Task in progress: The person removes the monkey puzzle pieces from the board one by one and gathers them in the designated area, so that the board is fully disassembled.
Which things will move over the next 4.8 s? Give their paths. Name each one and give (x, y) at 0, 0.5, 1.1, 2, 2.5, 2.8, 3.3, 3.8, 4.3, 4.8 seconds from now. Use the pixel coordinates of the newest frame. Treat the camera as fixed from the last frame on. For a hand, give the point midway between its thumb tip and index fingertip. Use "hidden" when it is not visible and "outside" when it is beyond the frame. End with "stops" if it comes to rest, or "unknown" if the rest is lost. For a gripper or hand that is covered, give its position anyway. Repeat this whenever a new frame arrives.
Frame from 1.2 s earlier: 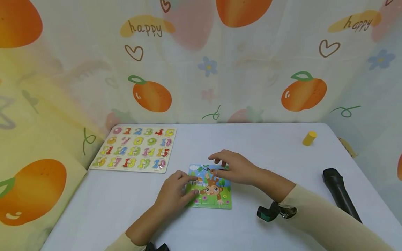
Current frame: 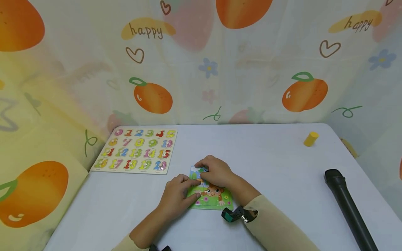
sky and cloud corner puzzle piece: (197, 173) (197, 173) (197, 173) (197, 173) (199, 173) (198, 173) (198, 173) (200, 170) (211, 165) (226, 166)
right hand: (195, 170) (197, 170) (199, 170) (199, 171) (199, 170) (198, 171) (195, 169) (196, 165) (206, 160) (221, 161)

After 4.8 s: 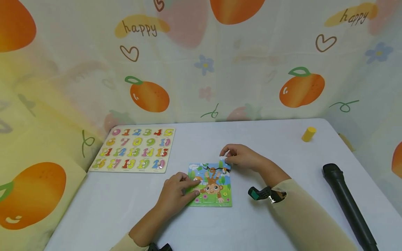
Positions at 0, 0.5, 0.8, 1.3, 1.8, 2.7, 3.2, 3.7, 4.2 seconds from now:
sky and cloud corner puzzle piece: (224, 163) (239, 164) (239, 165) (238, 167) stops
right hand: (219, 158) (232, 159) (232, 161) (231, 160) (232, 158) (217, 159) (203, 165) (201, 168) (203, 170)

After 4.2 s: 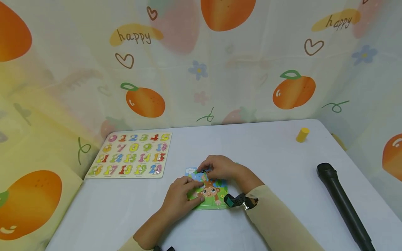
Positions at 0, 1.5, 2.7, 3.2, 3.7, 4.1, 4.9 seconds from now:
monkey tail edge puzzle piece: (204, 174) (204, 174) (205, 171) (206, 170) (217, 167) (229, 165) (248, 167)
right hand: (200, 173) (203, 174) (198, 170) (200, 168) (210, 164) (221, 163) (242, 164)

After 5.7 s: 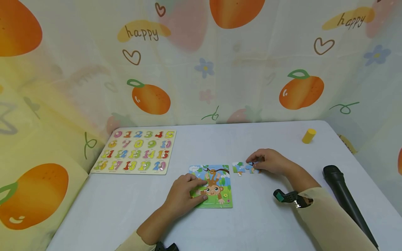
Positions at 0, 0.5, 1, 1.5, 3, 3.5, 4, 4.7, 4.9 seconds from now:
left hand: (203, 190) (204, 190) (210, 189) (214, 190) stops
right hand: (246, 164) (247, 162) (243, 157) (230, 156) (215, 175) (215, 176) (214, 173) (213, 168) (213, 167)

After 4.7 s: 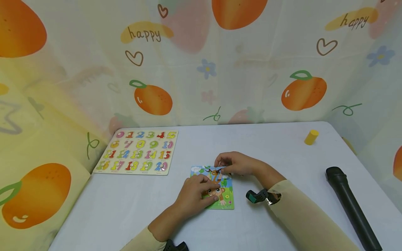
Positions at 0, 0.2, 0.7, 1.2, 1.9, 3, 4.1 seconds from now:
tree branch corner puzzle piece: (222, 169) (222, 168) (228, 167) (242, 164) (265, 165) (276, 171) (275, 171)
right hand: (215, 169) (215, 168) (220, 164) (234, 161) (258, 161) (267, 166) (267, 167)

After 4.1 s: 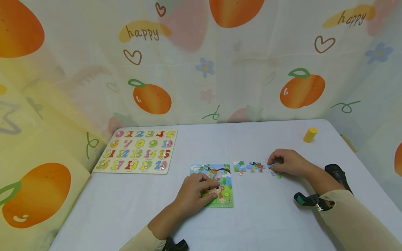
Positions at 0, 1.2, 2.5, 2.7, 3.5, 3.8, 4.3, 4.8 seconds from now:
left hand: (214, 189) (206, 190) unknown
right hand: (266, 165) (266, 161) (207, 171) (200, 175) (198, 181) stops

